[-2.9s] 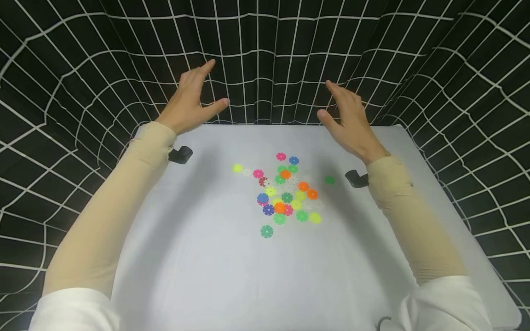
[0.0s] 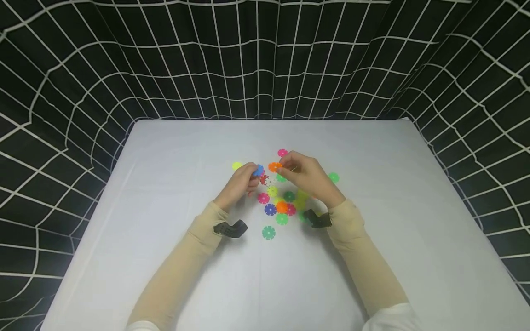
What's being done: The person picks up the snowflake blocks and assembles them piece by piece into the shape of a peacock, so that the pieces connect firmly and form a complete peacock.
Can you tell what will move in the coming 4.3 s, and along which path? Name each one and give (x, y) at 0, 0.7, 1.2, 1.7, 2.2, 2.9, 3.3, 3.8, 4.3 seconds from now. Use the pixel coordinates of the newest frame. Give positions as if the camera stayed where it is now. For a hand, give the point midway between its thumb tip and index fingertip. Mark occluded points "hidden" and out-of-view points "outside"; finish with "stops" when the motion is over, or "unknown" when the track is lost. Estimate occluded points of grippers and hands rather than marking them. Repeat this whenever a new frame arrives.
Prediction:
orange snowflake block: (275, 167) (272, 170) (270, 172) (269, 166) (268, 163) (265, 161) (263, 158) (266, 157) (268, 158)
white snowflake block: hidden hidden hidden hidden hidden (292, 172) (279, 166) (270, 164) (269, 165)
right hand: (284, 170) (281, 172) (276, 175) (290, 168) (301, 176) (290, 175) (280, 170) (274, 169) (274, 167)

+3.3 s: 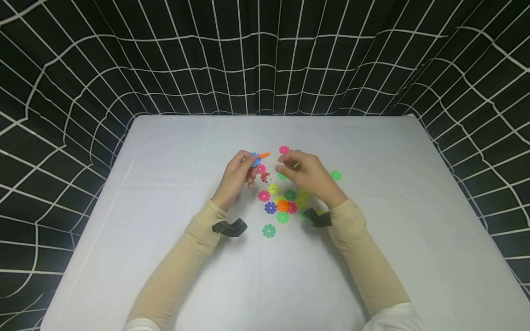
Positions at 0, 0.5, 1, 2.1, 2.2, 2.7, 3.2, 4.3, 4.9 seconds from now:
white snowflake block: (280, 165) (271, 163) (269, 163) (270, 162) (270, 163) (271, 163) (265, 152) (268, 152) (270, 156)
green snowflake block: (282, 177) (282, 177) (282, 177) (282, 177) (282, 177) (285, 182) (270, 169) (270, 160) (269, 163)
right hand: (282, 168) (275, 167) (275, 166) (289, 173) (289, 175) (291, 181) (279, 171) (281, 165) (279, 166)

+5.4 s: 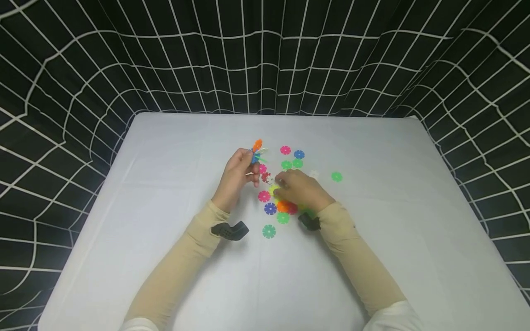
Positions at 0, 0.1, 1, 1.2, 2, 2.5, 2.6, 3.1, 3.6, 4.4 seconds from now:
light blue snowflake block: (256, 156) (258, 157) (269, 165) (271, 167) (269, 171) (266, 165) (265, 163) (266, 161) (270, 164) (272, 170)
orange snowflake block: (258, 145) (260, 146) (279, 166) (281, 170) (278, 176) (275, 166) (275, 164) (277, 166) (280, 171) (281, 177)
white snowflake block: (263, 151) (266, 150) (276, 175) (276, 177) (273, 181) (272, 174) (273, 172) (272, 172) (275, 176) (273, 182)
green snowflake block: (263, 160) (265, 160) (269, 177) (267, 180) (264, 183) (263, 177) (264, 175) (265, 174) (266, 177) (265, 183)
yellow snowflake block: (273, 189) (275, 189) (288, 153) (283, 158) (276, 166) (271, 157) (271, 156) (275, 157) (280, 162) (282, 168)
dark blue snowflake block: (270, 209) (270, 209) (270, 209) (270, 209) (270, 209) (270, 209) (270, 209) (268, 203) (272, 188) (281, 160)
left hand: (260, 156) (262, 157) (273, 168) (275, 169) (276, 172) (270, 165) (269, 164) (272, 166) (274, 168) (277, 172)
right hand: (280, 186) (281, 188) (291, 157) (289, 161) (284, 167) (279, 184) (278, 193) (277, 204) (281, 191) (289, 162)

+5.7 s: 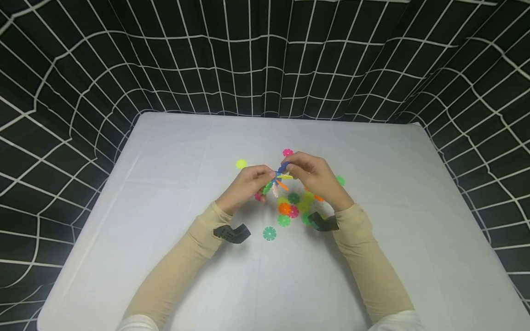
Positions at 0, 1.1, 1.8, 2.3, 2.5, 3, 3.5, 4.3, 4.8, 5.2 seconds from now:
light blue snowflake block: (277, 177) (276, 176) (270, 165) (267, 162) (265, 161) hidden hidden hidden hidden hidden
orange snowflake block: (283, 186) (282, 185) (281, 168) (279, 161) (273, 155) (262, 149) stops
white snowflake block: (276, 189) (274, 189) (277, 176) (279, 168) (277, 164) (270, 154) stops
green snowflake block: (267, 188) (266, 188) (269, 178) (273, 174) (273, 170) (267, 163) stops
yellow snowflake block: (286, 177) (285, 177) (279, 159) (273, 154) (265, 152) (253, 146) stops
dark blue snowflake block: (283, 168) (280, 169) (270, 155) (263, 154) (257, 154) (246, 151) stops
white snowflake block: hidden hidden hidden (279, 190) (279, 185) (280, 165) stops
left hand: (282, 178) (280, 179) (276, 169) (273, 168) (272, 165) (266, 157) stops
right hand: (290, 168) (287, 170) (286, 181) (284, 194) (283, 186) (287, 164) stops

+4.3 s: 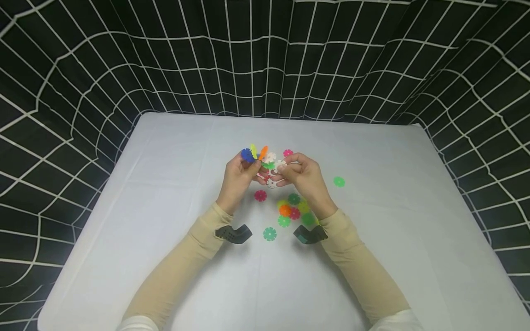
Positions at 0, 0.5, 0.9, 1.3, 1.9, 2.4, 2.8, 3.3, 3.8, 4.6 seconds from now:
white snowflake block: (272, 182) (272, 182) (272, 182) (272, 182) (276, 187) (280, 181) (284, 176) (285, 159) stops
right hand: (286, 166) (286, 167) (285, 165) (288, 169) (279, 194) (281, 194) (287, 182) (294, 160) (295, 160) (290, 162)

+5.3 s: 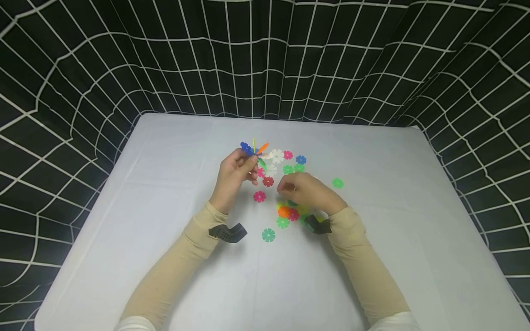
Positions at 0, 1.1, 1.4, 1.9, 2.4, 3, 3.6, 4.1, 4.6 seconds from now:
light blue snowflake block: (257, 154) (258, 156) hidden hidden hidden (264, 165) (264, 167) (263, 160) (260, 158)
orange snowflake block: (263, 148) (266, 151) (273, 159) (275, 164) (274, 166) (275, 166) (274, 168) (274, 163) (271, 162)
white snowflake block: (267, 156) (269, 160) (274, 169) (275, 172) hidden hidden hidden (273, 171) (269, 170)
green snowflake block: (262, 164) (263, 166) (267, 173) (267, 177) (267, 180) (268, 180) (267, 180) (266, 175) (262, 172)
yellow snowflake block: (254, 144) (257, 147) (267, 153) (271, 156) (271, 157) (272, 158) (270, 160) (272, 155) (269, 153)
dark blue snowflake block: (247, 148) (250, 149) (258, 154) (261, 156) (261, 156) (261, 158) (260, 161) (260, 153) (259, 150)
white snowflake block: (270, 170) (271, 172) (269, 180) hidden hidden (266, 185) (266, 184) (266, 184) (262, 183)
white snowflake block: (277, 156) (279, 161) (283, 171) (283, 174) (282, 175) (280, 176) stops
orange snowflake block: (284, 211) (285, 177) (292, 159) (290, 160) (285, 164) stops
left hand: (262, 158) (264, 160) (268, 166) (270, 168) (270, 168) (271, 172) (269, 173) (271, 164) (269, 161)
right hand: (284, 194) (288, 178) (297, 156) (295, 158) (291, 162) (290, 160) (288, 162) (289, 160) (288, 173)

